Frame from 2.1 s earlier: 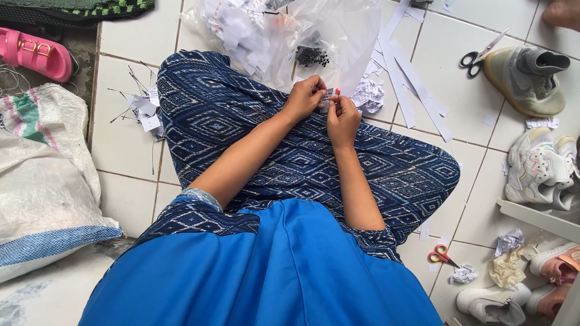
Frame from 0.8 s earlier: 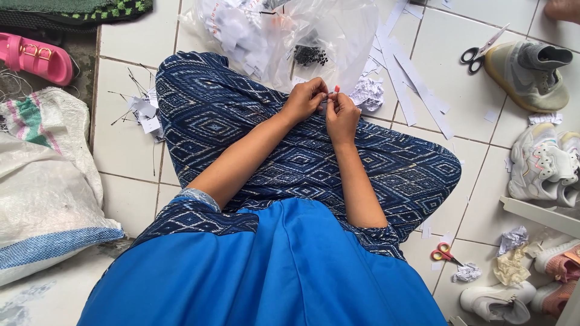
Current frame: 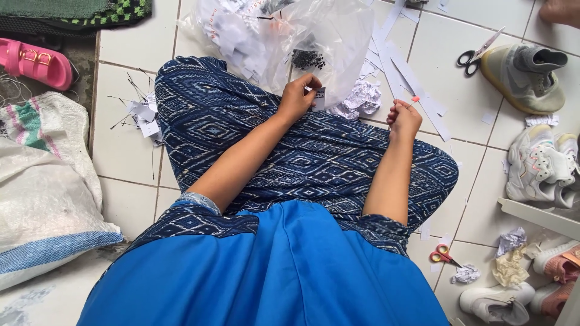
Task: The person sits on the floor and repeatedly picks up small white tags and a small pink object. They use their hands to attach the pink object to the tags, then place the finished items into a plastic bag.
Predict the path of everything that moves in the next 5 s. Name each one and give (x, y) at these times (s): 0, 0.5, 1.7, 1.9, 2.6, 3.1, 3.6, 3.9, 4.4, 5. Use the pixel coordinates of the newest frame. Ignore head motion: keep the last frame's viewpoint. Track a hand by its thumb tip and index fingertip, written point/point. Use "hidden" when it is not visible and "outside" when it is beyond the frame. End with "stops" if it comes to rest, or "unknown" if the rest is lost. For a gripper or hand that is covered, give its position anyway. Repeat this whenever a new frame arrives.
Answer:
small white printed tag: (318, 96) (314, 100) (309, 90) (322, 101) (336, 108) (334, 100) (330, 98) (330, 101) (330, 102) (324, 98)
thin black string fastener: hidden hidden (344, 75) (348, 88) (349, 88) (350, 89) (333, 102) (333, 104) hidden hidden
left hand: (316, 92)/(321, 86) (311, 97)/(318, 90) (307, 92)/(310, 87) (312, 93)/(321, 91) (333, 97)/(334, 96) (328, 99)/(334, 87) (325, 97)/(331, 86) (327, 97)/(333, 91) (327, 98)/(333, 94) (323, 96)/(329, 93)
right hand: (398, 104)/(396, 100) (352, 76)/(351, 75) (349, 77)/(346, 75) (353, 94)/(350, 91) (343, 113)/(354, 107) (353, 89)/(348, 87) (335, 103)/(330, 104) (333, 103)/(329, 106) (334, 104)/(330, 108) (331, 98)/(328, 100)

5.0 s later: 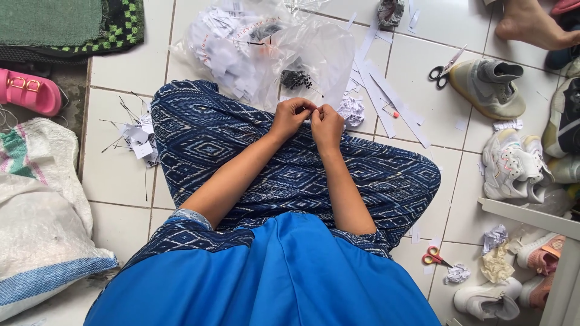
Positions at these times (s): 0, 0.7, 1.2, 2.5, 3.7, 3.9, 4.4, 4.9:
small white printed tag: (312, 112) (315, 113) (315, 114) (318, 126) (319, 124) (318, 125) (320, 126) (322, 123)
thin black string fastener: hidden hidden hidden (320, 126) (331, 132) (332, 130) (328, 128) (327, 125)
left hand: (311, 111)/(316, 108) (311, 111)/(318, 107) (310, 110)/(319, 107) (318, 121)/(319, 111) stops
right hand: (318, 112)/(315, 114) (320, 112)/(318, 114) (321, 111)/(320, 113) (320, 123)/(320, 120) (322, 125)/(321, 120) (321, 126)/(321, 120) (323, 125)/(324, 120) (327, 120)/(328, 117)

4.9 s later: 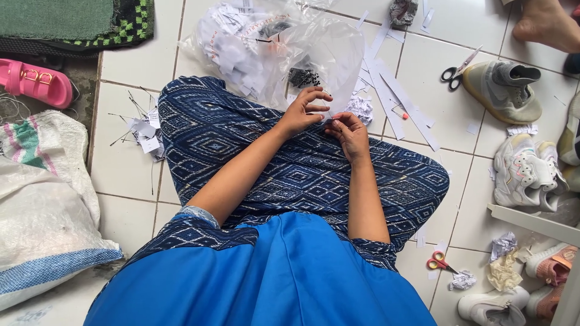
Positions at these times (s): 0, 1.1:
left hand: (321, 118)/(330, 98) (330, 122)/(334, 115)

